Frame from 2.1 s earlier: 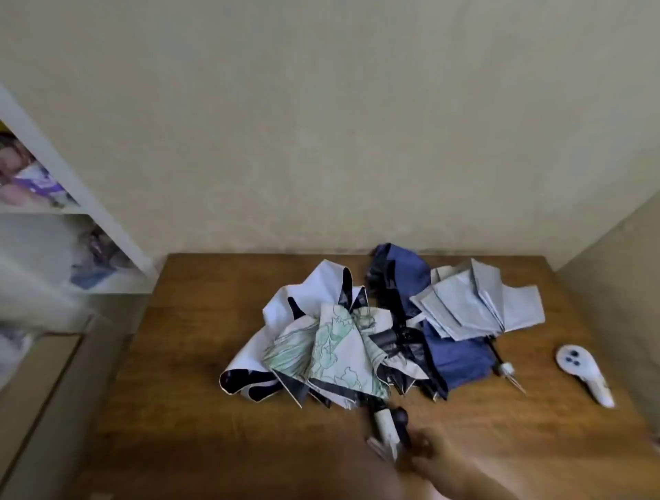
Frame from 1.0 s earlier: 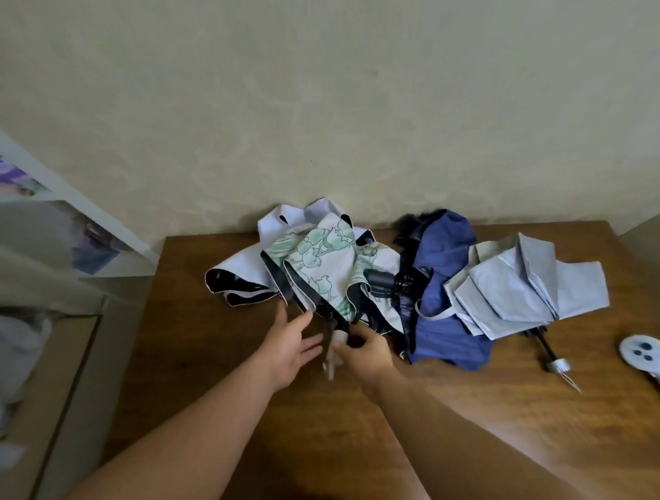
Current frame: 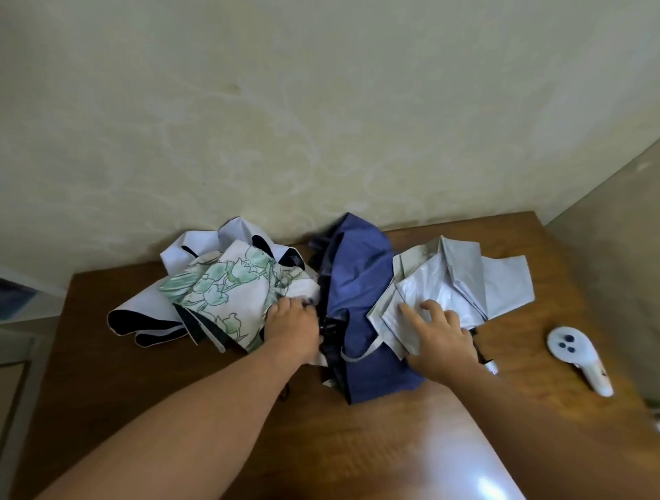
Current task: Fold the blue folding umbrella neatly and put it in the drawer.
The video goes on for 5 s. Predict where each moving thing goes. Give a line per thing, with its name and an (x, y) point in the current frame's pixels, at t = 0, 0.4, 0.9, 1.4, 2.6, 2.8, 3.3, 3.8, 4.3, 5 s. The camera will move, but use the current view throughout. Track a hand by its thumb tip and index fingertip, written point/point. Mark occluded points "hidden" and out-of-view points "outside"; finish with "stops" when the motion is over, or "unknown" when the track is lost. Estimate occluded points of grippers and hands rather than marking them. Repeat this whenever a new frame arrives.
blue folding umbrella: (356, 304) (361, 302) (336, 299) (286, 306) (298, 429) outside (358, 394) (373, 439) (346, 465) (303, 464)
silver folding umbrella: (452, 291) (463, 283) (472, 309) stops
left hand: (321, 333)/(306, 311) (317, 323)/(302, 321) (284, 329)/(268, 317) (192, 373)/(157, 344) (52, 344)/(89, 338) (144, 361)/(131, 360) (138, 328)/(74, 272) outside/(203, 467) (278, 495)/(271, 446) (181, 460)/(177, 417)
right hand: (406, 358)/(403, 306) (459, 308)/(454, 312) (434, 280)/(430, 282) (359, 310)/(362, 250) (535, 244)/(524, 216) (403, 431)/(404, 240) (401, 427)/(392, 370) outside/(373, 411) outside/(340, 411) outside/(309, 430)

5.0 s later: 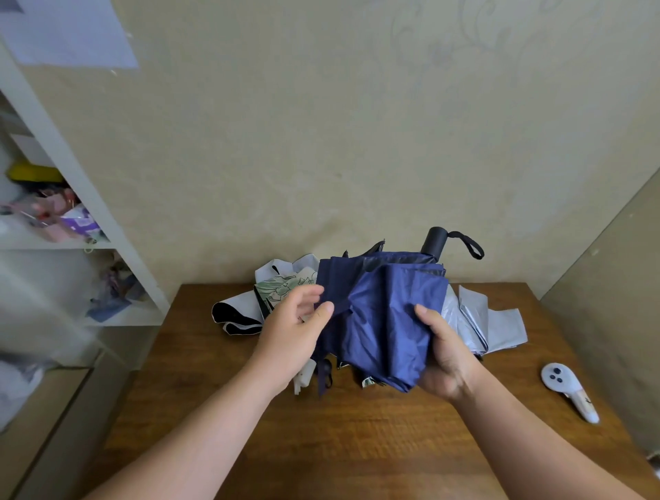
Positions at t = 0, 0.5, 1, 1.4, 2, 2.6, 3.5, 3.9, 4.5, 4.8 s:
blue folding umbrella: (379, 314) (342, 319) (293, 351) (312, 356) (371, 349) (454, 327) (449, 326) (396, 332) (373, 354) (377, 354)
green floral folding umbrella: (284, 289) (284, 289) (284, 289) (284, 289) (284, 289) (284, 289) (272, 297) (271, 307) stops
pale lavender umbrella with black lining: (245, 304) (245, 304) (245, 304) (245, 304) (245, 304) (245, 304) (258, 265) (239, 268) stops
left hand: (328, 302)/(326, 286) (290, 352)/(293, 365) (244, 355)/(275, 353) (290, 369)/(291, 351) (345, 335)/(348, 331) (381, 361)/(381, 365) (310, 320)/(301, 324) (357, 315)/(349, 320) (345, 383)/(330, 362) (354, 367)/(345, 349)
right hand: (408, 317)/(379, 313) (364, 317)/(339, 317) (303, 363)/(294, 369) (314, 406)/(314, 397) (416, 382)/(408, 337) (482, 358)/(484, 337) (478, 357)/(479, 336) (427, 352)/(423, 322) (422, 394)/(408, 358) (412, 377)/(405, 368)

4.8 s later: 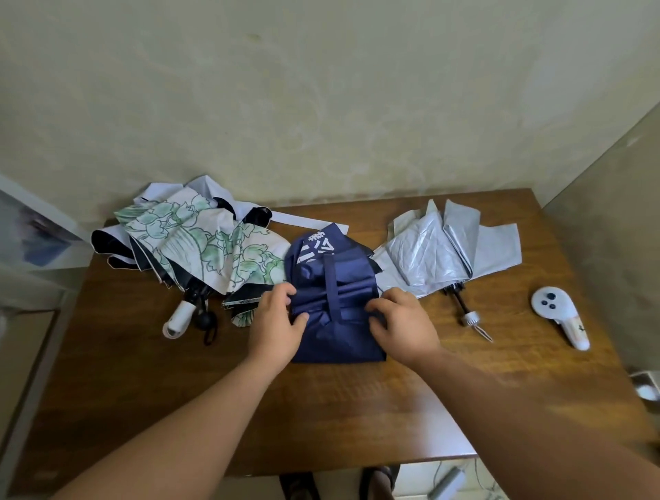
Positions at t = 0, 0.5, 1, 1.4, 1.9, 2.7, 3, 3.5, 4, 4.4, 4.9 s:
blue folding umbrella: (334, 297) (331, 297) (332, 304) (332, 307) (334, 324) (336, 328) stops
left hand: (305, 313)/(294, 293) (300, 321)/(287, 313) (295, 364)/(298, 344) (298, 368)/(304, 358) (299, 415)/(297, 414) (310, 418)/(304, 407) (303, 426)/(299, 413) (301, 438)/(300, 423) outside (299, 424)/(297, 423) (328, 449)/(337, 445)
right hand: (375, 320)/(368, 310) (364, 315)/(373, 308) (365, 364)/(364, 339) (367, 368)/(367, 362) (378, 416)/(375, 414) (372, 428)/(381, 417) (376, 441)/(378, 422) (371, 454)/(373, 450) (373, 439)/(371, 443) (376, 433)/(391, 451) (356, 445)/(352, 437)

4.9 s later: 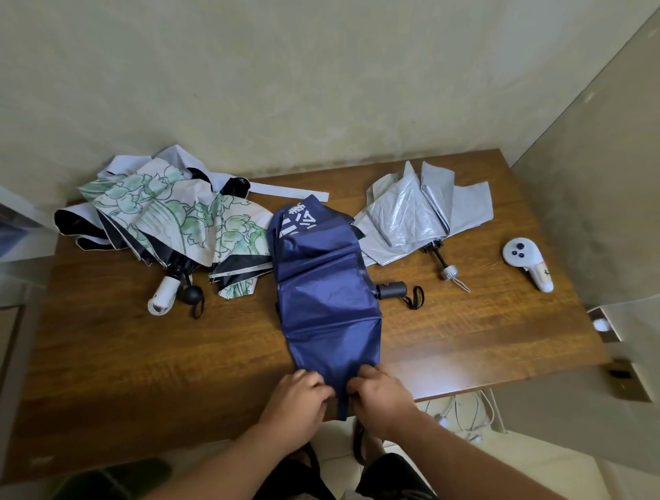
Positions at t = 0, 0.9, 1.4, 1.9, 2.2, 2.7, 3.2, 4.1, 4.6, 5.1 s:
left hand: (325, 401)/(334, 397) (294, 307)/(287, 294) (294, 327)/(272, 300) (297, 367)/(284, 353) (302, 387)/(293, 369) (296, 382)/(306, 372) (289, 418)/(306, 402) (286, 284)/(289, 292) (290, 307)/(274, 300) (291, 312)/(292, 300)
right hand: (352, 395)/(347, 389) (356, 291)/(361, 275) (359, 341)/(360, 295) (370, 390)/(376, 348) (372, 393)/(369, 373) (365, 391)/(356, 377) (373, 423)/(361, 399) (354, 281)/(355, 274) (347, 285)/(355, 271) (357, 300)/(370, 304)

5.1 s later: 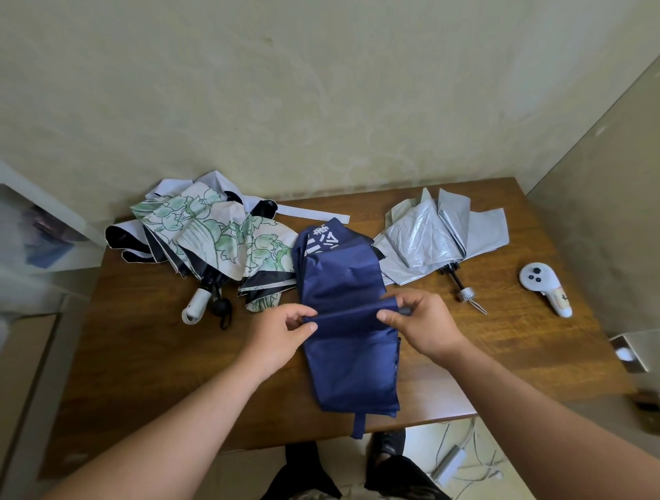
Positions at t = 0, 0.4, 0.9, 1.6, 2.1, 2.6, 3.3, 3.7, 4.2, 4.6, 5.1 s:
left hand: (315, 325)/(316, 313) (311, 333)/(310, 316) (312, 363)/(315, 359) (329, 382)/(341, 373) (320, 421)/(334, 378) (320, 283)/(304, 264) (317, 302)/(315, 278) (316, 333)/(324, 314) (317, 363)/(320, 360) (317, 371)/(320, 363) (326, 355)/(329, 348)
right hand: (377, 315)/(389, 320) (387, 336)/(392, 338) (391, 369)/(395, 350) (375, 391)/(371, 386) (387, 412)/(382, 380) (378, 285)/(373, 266) (373, 283)/(381, 258) (386, 331)/(376, 302) (391, 368)/(391, 360) (391, 371)/(390, 367) (361, 367)/(356, 324)

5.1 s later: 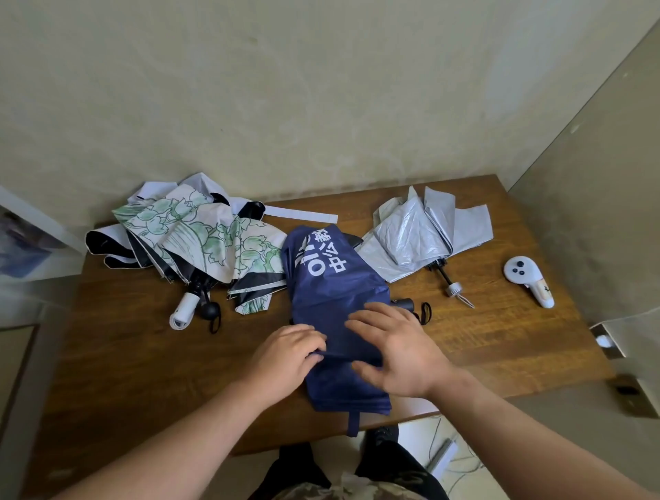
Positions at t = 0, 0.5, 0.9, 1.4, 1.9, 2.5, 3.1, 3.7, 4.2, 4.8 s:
left hand: (320, 354)/(322, 348) (308, 324)/(308, 317) (316, 333)/(310, 301) (303, 365)/(321, 359) (315, 374)/(332, 369) (316, 395)/(325, 364) (305, 335)/(309, 336) (310, 277)/(316, 286) (307, 295)/(316, 304) (299, 272)/(301, 272)
right hand: (355, 364)/(349, 321) (380, 353)/(367, 308) (368, 315)/(365, 310) (389, 371)/(380, 363) (360, 364)/(350, 354) (386, 380)/(373, 343) (378, 364)/(373, 367) (369, 295)/(363, 280) (355, 279)/(377, 246) (366, 260)/(371, 240)

